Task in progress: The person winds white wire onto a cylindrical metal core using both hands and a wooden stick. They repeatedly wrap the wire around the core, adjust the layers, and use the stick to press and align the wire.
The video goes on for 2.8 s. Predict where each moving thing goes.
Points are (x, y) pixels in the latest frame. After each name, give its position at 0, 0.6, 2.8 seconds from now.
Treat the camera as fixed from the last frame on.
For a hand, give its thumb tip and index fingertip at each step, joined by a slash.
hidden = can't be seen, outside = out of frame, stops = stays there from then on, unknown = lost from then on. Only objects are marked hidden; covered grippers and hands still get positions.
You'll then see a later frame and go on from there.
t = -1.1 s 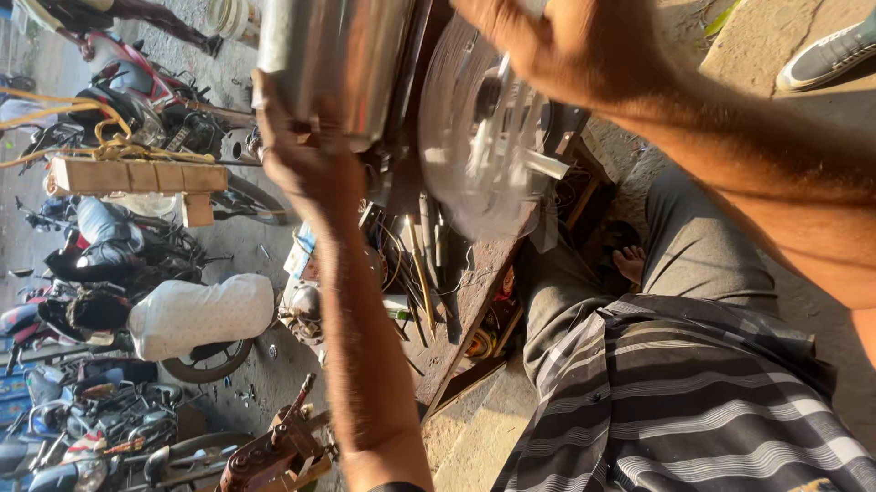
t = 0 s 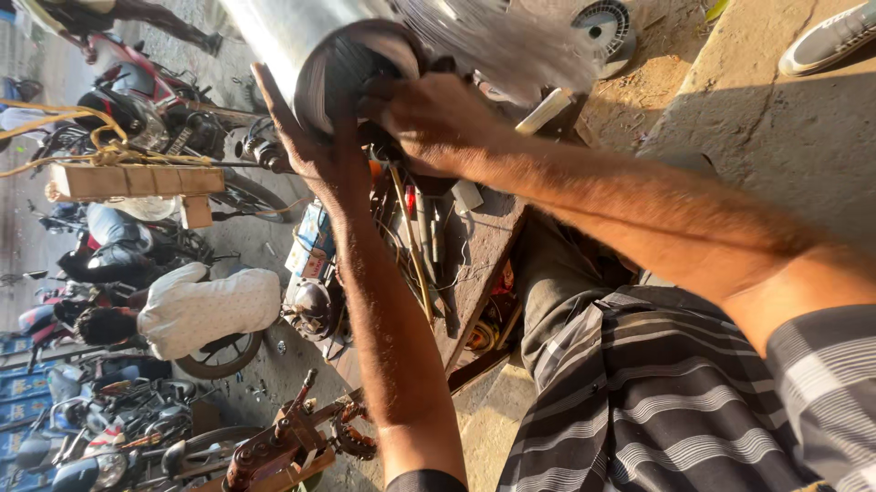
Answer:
cylindrical metal core: (324, 55) (321, 69) (324, 76)
left hand: (344, 92)/(260, 73) (340, 115)/(244, 74) unknown
right hand: (393, 122)/(362, 107) (390, 128)/(379, 130) (386, 156)/(399, 148)

